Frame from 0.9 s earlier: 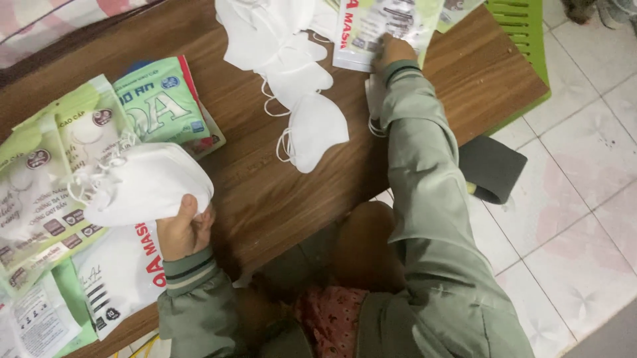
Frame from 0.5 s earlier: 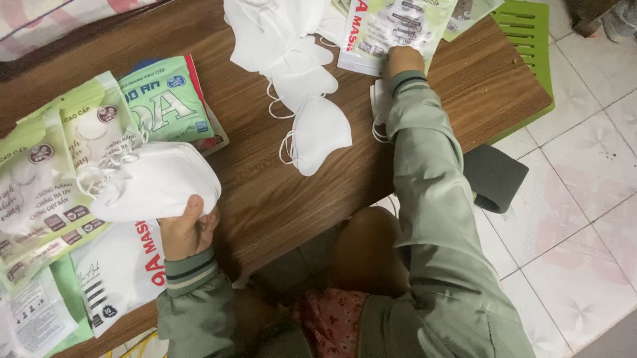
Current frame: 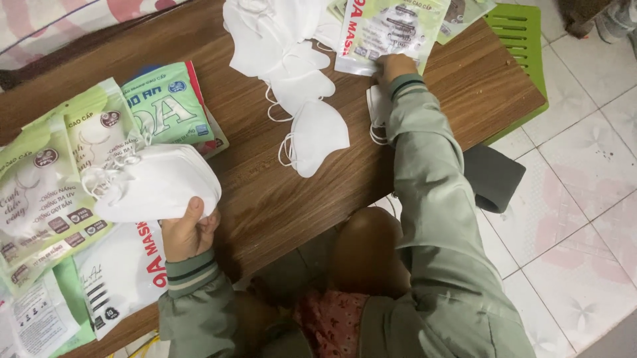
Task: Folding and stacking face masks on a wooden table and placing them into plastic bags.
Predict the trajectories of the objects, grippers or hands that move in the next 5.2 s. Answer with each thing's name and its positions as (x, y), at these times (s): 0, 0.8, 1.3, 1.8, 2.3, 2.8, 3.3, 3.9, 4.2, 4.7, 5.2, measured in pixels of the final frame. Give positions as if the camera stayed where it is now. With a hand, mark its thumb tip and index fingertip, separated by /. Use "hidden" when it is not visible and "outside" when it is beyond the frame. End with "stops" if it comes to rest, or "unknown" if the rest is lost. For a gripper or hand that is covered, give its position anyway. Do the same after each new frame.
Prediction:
stack of folded white face masks: (156, 183) (151, 194) (204, 186) (273, 195) (269, 199) (330, 153) (291, 201) (288, 203) (285, 208) (280, 227) (291, 194)
white 9A MASK plastic bag: (357, 44) (310, 40) (262, 164) (259, 153) (259, 153) (254, 172) (234, 209) (218, 191) (222, 195) (247, 179) (220, 191)
left hand: (199, 197)/(186, 175) (194, 210)/(179, 188) (238, 211)/(217, 183) (271, 201)/(263, 203) (241, 204)/(233, 180) (295, 200)/(288, 186) (277, 206)/(273, 206) (246, 199)/(248, 197) (261, 202)/(259, 200) (258, 208)/(250, 204) (240, 209)/(236, 198)
right hand: (376, 75)/(375, 65) (330, 100)/(340, 88) (268, 195)/(267, 174) (287, 203)/(283, 196) (295, 208)/(296, 209) (345, 173)/(347, 159) (310, 206)/(308, 189) (308, 203)/(301, 182) (308, 216)/(303, 187) (299, 224)/(288, 212) (306, 198)/(304, 171)

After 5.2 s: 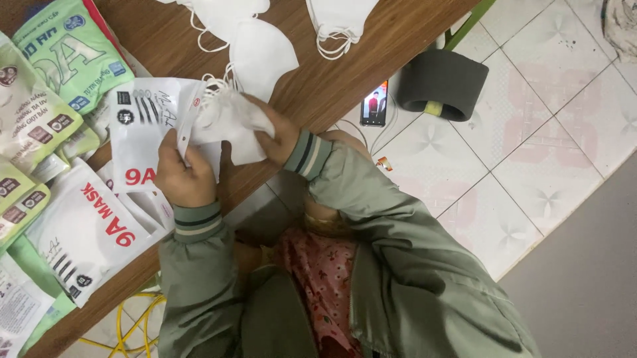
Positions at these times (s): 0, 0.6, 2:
stack of folded white face masks: (235, 121) (246, 140) hidden
white 9A MASK plastic bag: (157, 131) (201, 127) (232, 167)
left hand: (182, 145)/(173, 133) (226, 140)/(222, 131) (189, 144)/(186, 143)
right hand: (253, 123)/(243, 93) (241, 156)/(234, 132) (258, 133)/(261, 107)

